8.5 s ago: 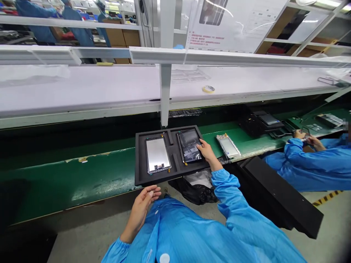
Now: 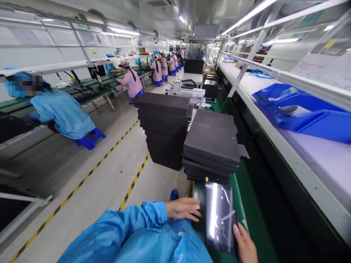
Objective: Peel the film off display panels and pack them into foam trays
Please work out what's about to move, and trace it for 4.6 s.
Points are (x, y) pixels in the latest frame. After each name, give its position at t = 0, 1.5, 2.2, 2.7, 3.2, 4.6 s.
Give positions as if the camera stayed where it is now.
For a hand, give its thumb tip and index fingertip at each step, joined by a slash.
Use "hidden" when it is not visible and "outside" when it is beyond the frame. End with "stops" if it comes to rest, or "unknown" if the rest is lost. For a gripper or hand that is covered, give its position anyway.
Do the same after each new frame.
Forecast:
black display panel: (220, 217) (169, 167) (164, 177) (143, 231) outside outside
left hand: (198, 208)/(200, 205) (169, 164)/(168, 166) (162, 175)/(161, 175) (139, 230)/(145, 226) outside outside

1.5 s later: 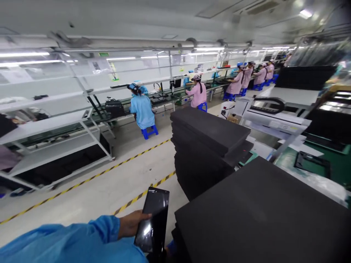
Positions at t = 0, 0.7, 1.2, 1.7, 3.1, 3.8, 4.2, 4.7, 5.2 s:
black display panel: (153, 221) (131, 232) outside outside outside (113, 221) (173, 214) (129, 186) outside
black foam tray: (263, 219) (263, 219) (263, 219) (263, 219) (263, 219) (270, 247) (294, 254) hidden hidden
left hand: (154, 216)/(154, 217) (131, 226)/(133, 225) outside outside outside (117, 210)/(124, 216) (175, 198)/(180, 204) (130, 177)/(139, 183) outside

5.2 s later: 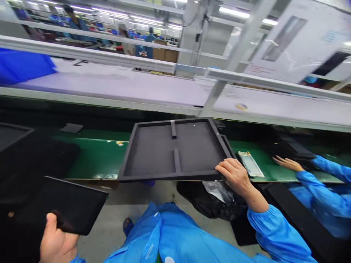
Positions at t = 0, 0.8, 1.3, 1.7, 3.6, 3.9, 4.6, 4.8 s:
black display panel: (70, 205) (172, 156) (176, 156) (209, 164) hidden hidden hidden hidden
black foam tray: (174, 149) (198, 150) (200, 150) stops
silver-backed display panel: (71, 128) (71, 128) (71, 128) (71, 128) (93, 122) (106, 130) (200, 186) (242, 194)
left hand: (57, 212)/(65, 200) (169, 153)/(172, 153) (173, 152)/(175, 152) (206, 157)/(206, 158) unknown
right hand: (220, 169)/(213, 169) (235, 161)/(236, 155) (239, 162)/(240, 157) (217, 163)/(213, 154) (99, 128)/(99, 126) (108, 139)/(104, 136) (193, 212)/(196, 196) (238, 198)/(243, 185)

